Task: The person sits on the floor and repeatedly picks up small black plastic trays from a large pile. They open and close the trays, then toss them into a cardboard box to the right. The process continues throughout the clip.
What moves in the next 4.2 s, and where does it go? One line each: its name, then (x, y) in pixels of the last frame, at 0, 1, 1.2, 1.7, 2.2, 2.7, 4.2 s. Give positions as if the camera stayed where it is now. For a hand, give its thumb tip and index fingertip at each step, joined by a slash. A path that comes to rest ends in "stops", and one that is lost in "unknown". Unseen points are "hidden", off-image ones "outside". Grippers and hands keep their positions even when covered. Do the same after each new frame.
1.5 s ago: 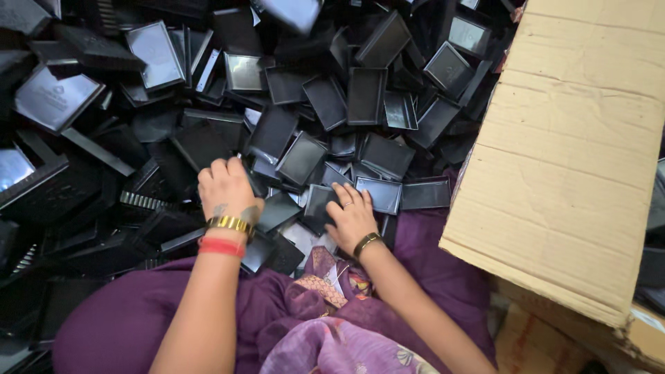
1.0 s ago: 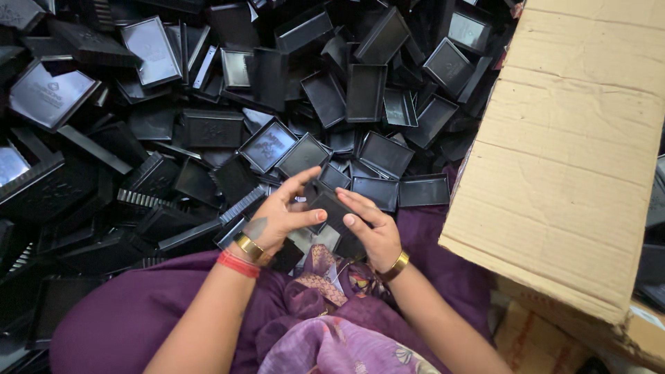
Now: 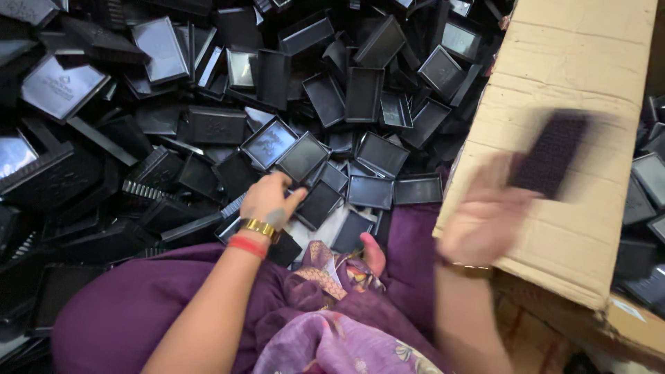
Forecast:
ribbed black plastic lid: hidden (298, 171) (320, 193) (318, 203) (325, 197) (443, 167) hidden
black plastic tray: hidden (335, 199) (351, 195) (345, 196) (333, 188) (443, 164) hidden
left hand: (305, 195)/(290, 189) (293, 183)/(286, 165) (305, 185)/(303, 160) (322, 200)/(316, 164) (314, 195)/(305, 181) (295, 181)/(277, 166) (279, 191)/(260, 149)
right hand: (501, 192)/(493, 184) (344, 218)/(341, 190) (360, 208)/(343, 187) (358, 214)/(348, 190) (334, 219)/(350, 184) (483, 192)/(466, 189) (345, 204)/(355, 179)

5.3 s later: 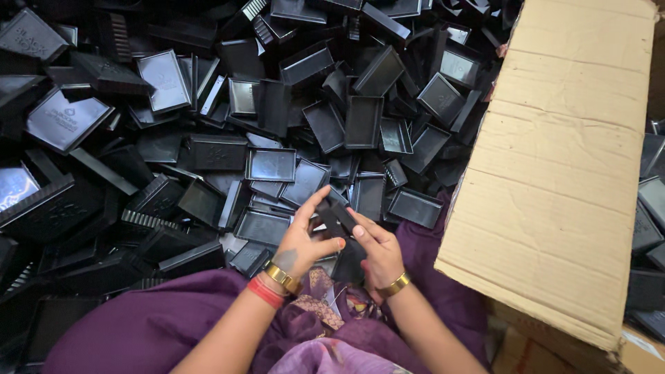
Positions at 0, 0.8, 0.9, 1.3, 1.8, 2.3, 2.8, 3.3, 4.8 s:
ribbed black plastic lid: hidden hidden hidden hidden (321, 212) (354, 220) (356, 222) (352, 214) hidden
glossy black plastic tray: (271, 164) (271, 164) (271, 164) (271, 164) (271, 164) (271, 164) (271, 164) (271, 164) (314, 180)
left hand: (341, 245)/(325, 188) (337, 248)/(325, 189) (344, 246)/(331, 194) (333, 222)/(314, 199) (324, 231)/(315, 227) (308, 197)/(306, 184) (323, 221)/(309, 196) (351, 243)/(330, 202) (306, 197)/(309, 192)
right hand: (357, 228)/(350, 211) (346, 237)/(342, 216) (346, 232)/(344, 210) (357, 228)/(363, 207) (346, 257)/(389, 203) (370, 217)/(352, 217) (368, 218)/(351, 218) (369, 216)/(353, 207) (343, 234)/(362, 208)

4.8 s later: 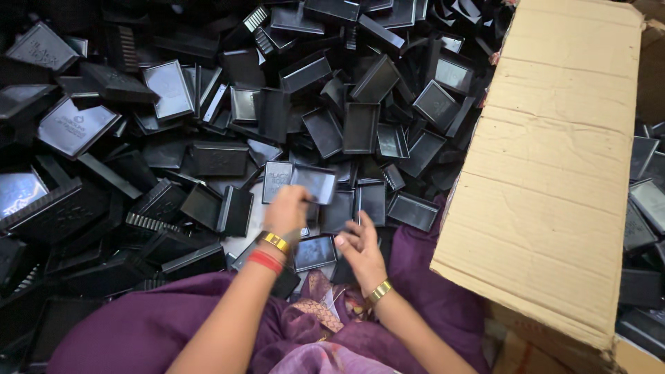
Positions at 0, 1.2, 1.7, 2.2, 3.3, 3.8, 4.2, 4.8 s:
ribbed black plastic case: hidden (349, 222) (338, 228) (603, 211) hidden hidden hidden hidden
ribbed black plastic case: hidden hidden hidden (274, 198) (331, 217) (329, 213) (333, 217) (333, 222)
left hand: (306, 202)/(309, 196) (336, 223)/(326, 202) (343, 225)/(322, 201) (294, 206)/(272, 193) (331, 222)/(321, 190) (337, 231)/(324, 189) (333, 230)/(330, 187) (335, 229)/(322, 198)
right hand: (342, 238)/(361, 213) (364, 229)/(350, 212) (332, 254)/(343, 224) (508, 248)/(499, 202) (336, 242)/(341, 216) (342, 243)/(338, 209) (338, 242)/(345, 208) (338, 244)/(349, 208)

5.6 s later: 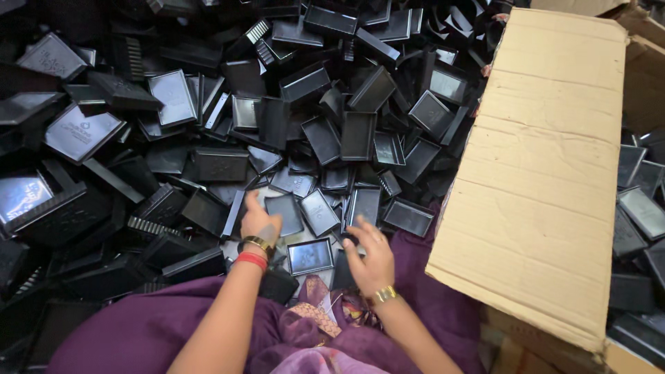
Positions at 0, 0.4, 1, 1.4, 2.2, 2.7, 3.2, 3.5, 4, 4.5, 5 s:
black plastic tray: (284, 214) (283, 194) (321, 230) (331, 230) (332, 237) hidden hidden hidden hidden hidden hidden
ribbed black plastic lid: (364, 205) (367, 209) (334, 234) (347, 219) (334, 237) hidden hidden hidden hidden hidden hidden
black plastic tray: (235, 214) (235, 214) (235, 214) (235, 214) (235, 214) (239, 202) (343, 241) (354, 230) (328, 242) (486, 205) hidden
embossed black plastic lid: (220, 165) (220, 165) (220, 165) (220, 165) (220, 165) (220, 165) (245, 167) (258, 168) (326, 242) (491, 207) hidden
left hand: (276, 210)/(259, 188) (288, 214)/(289, 181) (317, 221)/(305, 205) (332, 233)/(308, 207) (330, 217)/(314, 218) (259, 206)/(245, 195) (246, 161)/(247, 140) (274, 189)/(249, 153) (337, 254)/(321, 217) (252, 208)/(223, 183) (313, 230)/(319, 207)
right hand: (349, 235)/(357, 220) (375, 206)/(384, 200) (327, 256)/(340, 220) (347, 233)/(346, 214) (331, 254)/(333, 239) (525, 246)/(509, 205) (354, 232)/(340, 233) (363, 235)/(351, 228) (339, 260)/(333, 234) (471, 234)/(459, 225) (362, 235)/(335, 231)

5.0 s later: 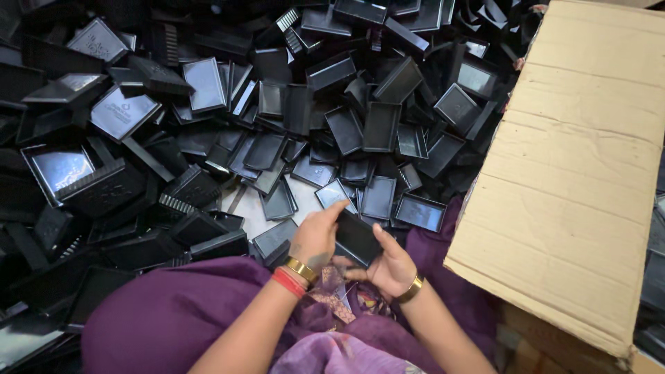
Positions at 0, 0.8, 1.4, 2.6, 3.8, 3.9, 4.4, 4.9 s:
black plastic case: (356, 238) (382, 212) (349, 224) hidden hidden hidden hidden hidden
black plastic tray: hidden hidden hidden (365, 220) (352, 221) (344, 223) (350, 221) (352, 222)
black plastic lid: (274, 239) (274, 239) (274, 239) (282, 235) (338, 217) (341, 220) (340, 220) (348, 222)
left hand: (331, 219)/(338, 198) (356, 219)/(346, 208) (340, 212)/(327, 218) (301, 248)/(296, 227) (344, 235)/(341, 189) stops
right hand: (380, 227)/(353, 222) (405, 214)/(390, 204) (352, 244)/(359, 226) (366, 225)/(367, 211) (371, 227)/(360, 214) (363, 232)/(357, 215) (370, 230)/(358, 218) (372, 233)/(363, 219)

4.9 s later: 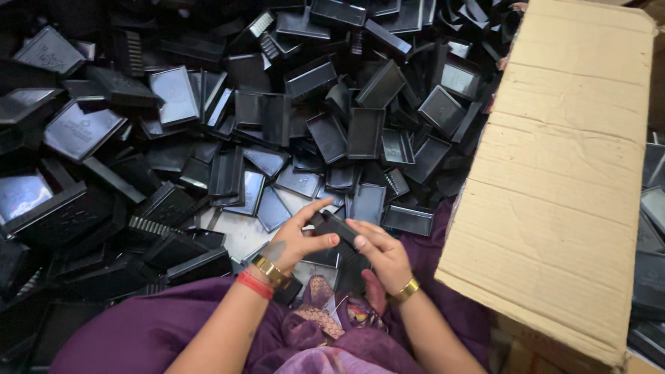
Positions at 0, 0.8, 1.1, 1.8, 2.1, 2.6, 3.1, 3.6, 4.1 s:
black plastic tray: (339, 230) (337, 223) (344, 228) (657, 306) (657, 277) hidden hidden hidden hidden
black plastic lid: (335, 232) (337, 223) (344, 228) (657, 306) (657, 277) hidden hidden hidden hidden
ribbed black plastic lid: hidden hidden hidden hidden (300, 228) (374, 239) (357, 237) (363, 229) (346, 231)
left hand: (335, 241)/(330, 200) (326, 223)/(319, 210) (324, 222)/(316, 210) (291, 263)/(287, 253) (297, 234)/(283, 220) (320, 234)/(318, 218) (306, 214)/(303, 214) (349, 250)/(350, 215) (347, 240)/(328, 215)
right hand: (360, 240)/(351, 226) (352, 239)/(357, 219) (370, 232)/(366, 226) (658, 278)/outside outside (372, 236)/(371, 228) (363, 232)/(352, 232) (379, 231)/(356, 222) (361, 237)/(356, 216)

